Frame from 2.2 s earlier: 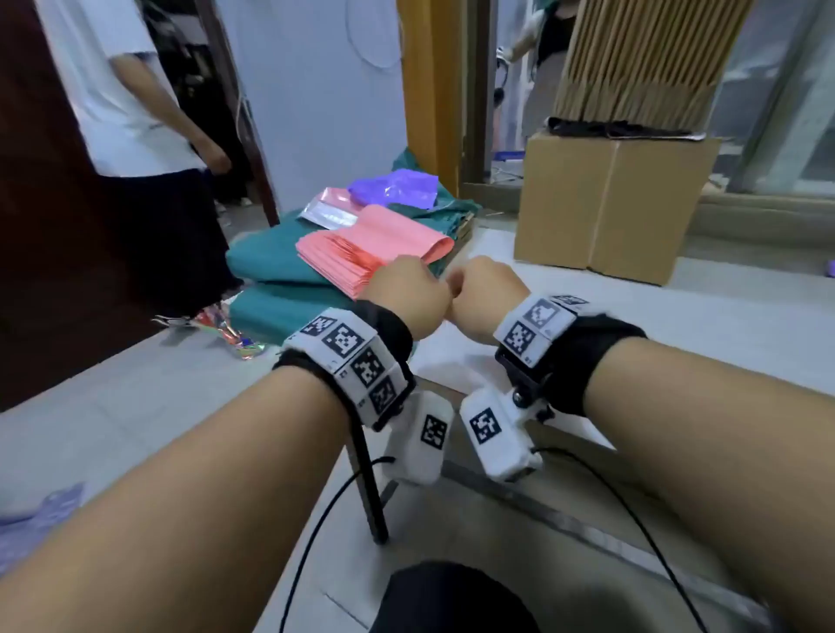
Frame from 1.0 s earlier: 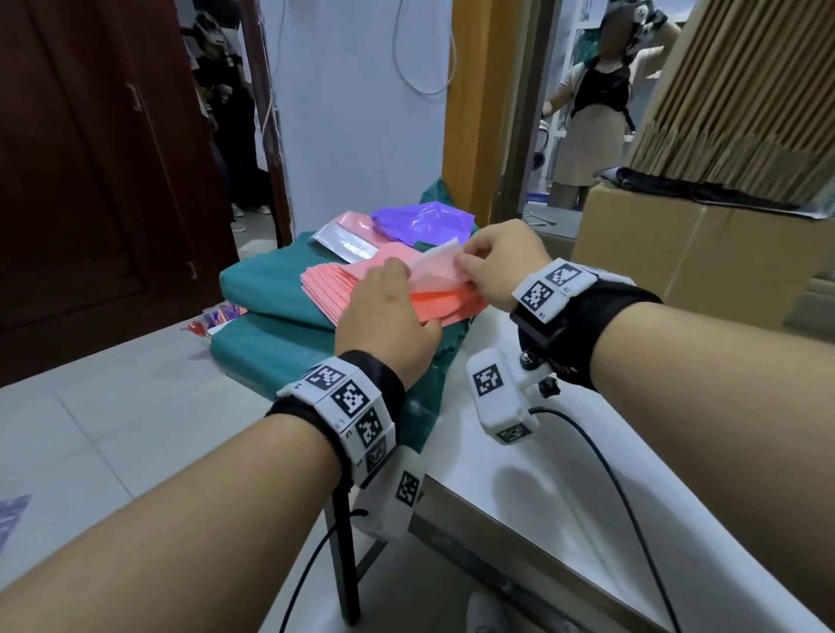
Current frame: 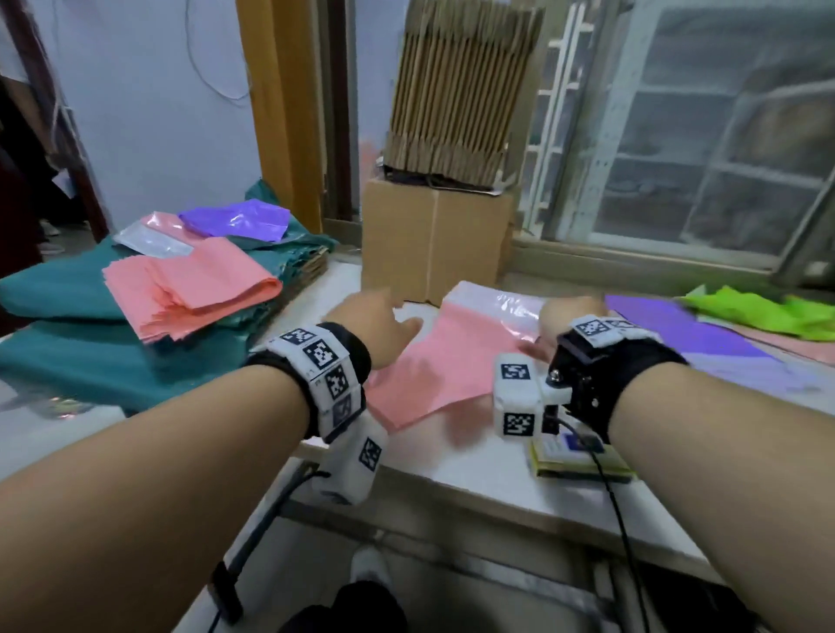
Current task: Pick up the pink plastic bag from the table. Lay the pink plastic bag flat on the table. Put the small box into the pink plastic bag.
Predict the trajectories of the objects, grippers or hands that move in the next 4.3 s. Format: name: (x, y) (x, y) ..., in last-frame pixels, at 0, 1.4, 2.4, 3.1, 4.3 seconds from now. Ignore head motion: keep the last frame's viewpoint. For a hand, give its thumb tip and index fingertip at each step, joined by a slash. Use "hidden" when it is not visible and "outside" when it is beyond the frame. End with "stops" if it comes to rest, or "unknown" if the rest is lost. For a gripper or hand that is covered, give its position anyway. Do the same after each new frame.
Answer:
pink plastic bag: (450, 352) (479, 426) (461, 412) (457, 425) (477, 417)
small yellow box: (578, 456) (529, 414) hidden hidden hidden
left hand: (421, 319)/(398, 304) (492, 400)/(485, 409) (474, 359)/(474, 366) (488, 402)/(472, 387) (482, 361)/(493, 370)
right hand: (523, 303)/(526, 321) (516, 386)/(552, 398) (469, 337)/(466, 372) (509, 387)/(502, 360) (499, 362)/(502, 354)

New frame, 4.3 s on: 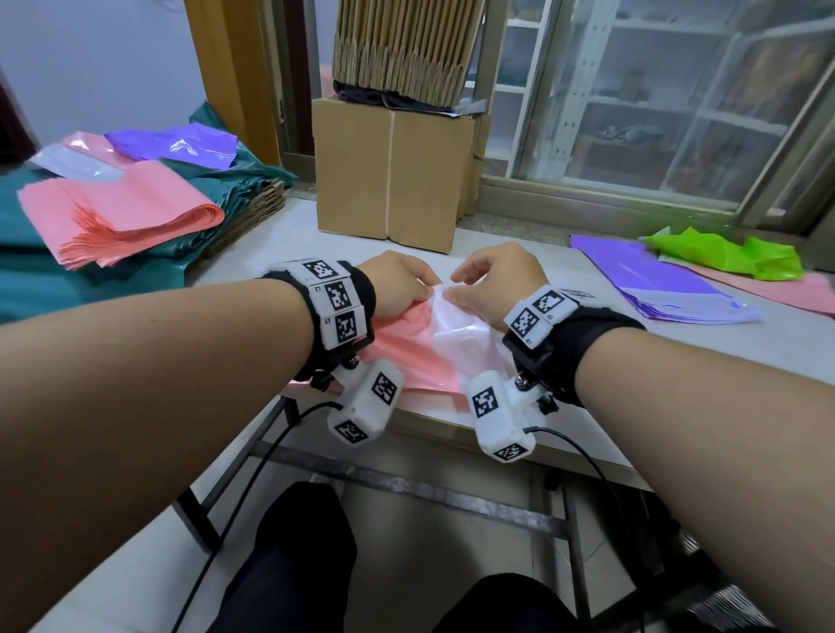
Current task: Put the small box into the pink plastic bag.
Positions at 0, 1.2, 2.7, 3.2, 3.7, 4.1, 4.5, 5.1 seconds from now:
left hand: (430, 289)/(439, 297) (426, 291)/(415, 296) (422, 316)/(415, 314) (416, 307)/(413, 308) (424, 323)/(414, 316) (417, 307)/(403, 316) (417, 311)/(418, 319) (425, 317)/(410, 315)
right hand: (446, 290)/(451, 282) (444, 283)/(437, 284) (436, 299)/(429, 295) (445, 284)/(438, 288) (435, 306)/(428, 302) (438, 300)/(433, 300) (447, 307)/(432, 306) (444, 296)/(430, 297)

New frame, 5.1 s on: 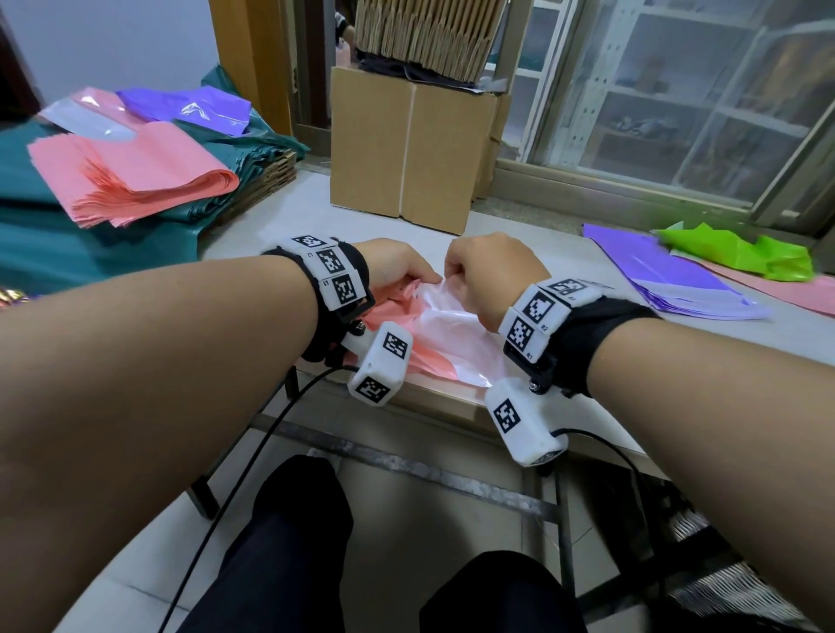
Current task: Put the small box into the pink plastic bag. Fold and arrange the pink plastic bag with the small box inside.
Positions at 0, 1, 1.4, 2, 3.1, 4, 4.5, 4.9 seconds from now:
pink plastic bag: (428, 334) (381, 285) (397, 293) (400, 283) (375, 285) (372, 329) (372, 334) (367, 335)
left hand: (440, 295)/(424, 293) (358, 244)/(364, 256) (387, 224)/(387, 233) (357, 188)/(349, 221) (350, 248)/(350, 262) (299, 279)/(321, 285) (332, 297)/(331, 288) (338, 298)/(334, 287)
right hand: (460, 275)/(445, 276) (580, 207)/(567, 210) (414, 264)/(445, 295) (440, 264)/(453, 265) (408, 276)/(423, 282) (445, 331)/(420, 313) (448, 336)/(418, 317) (396, 317)/(408, 313)

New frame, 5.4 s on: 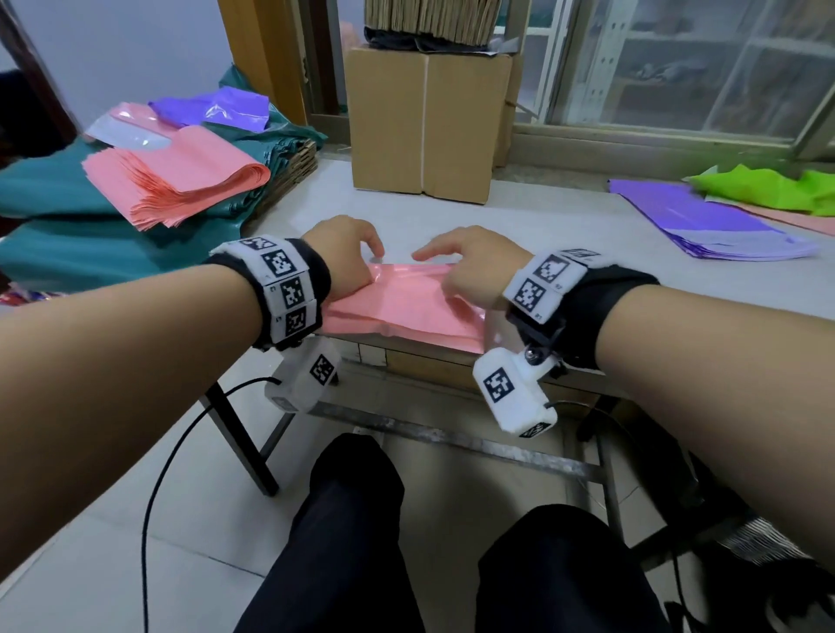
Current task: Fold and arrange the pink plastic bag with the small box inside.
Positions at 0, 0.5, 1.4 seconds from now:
left hand: (373, 269)/(384, 255) (396, 261)/(394, 270) (397, 280)/(395, 271)
right hand: (451, 281)/(412, 254) (401, 278)/(410, 277) (404, 281)/(413, 287)

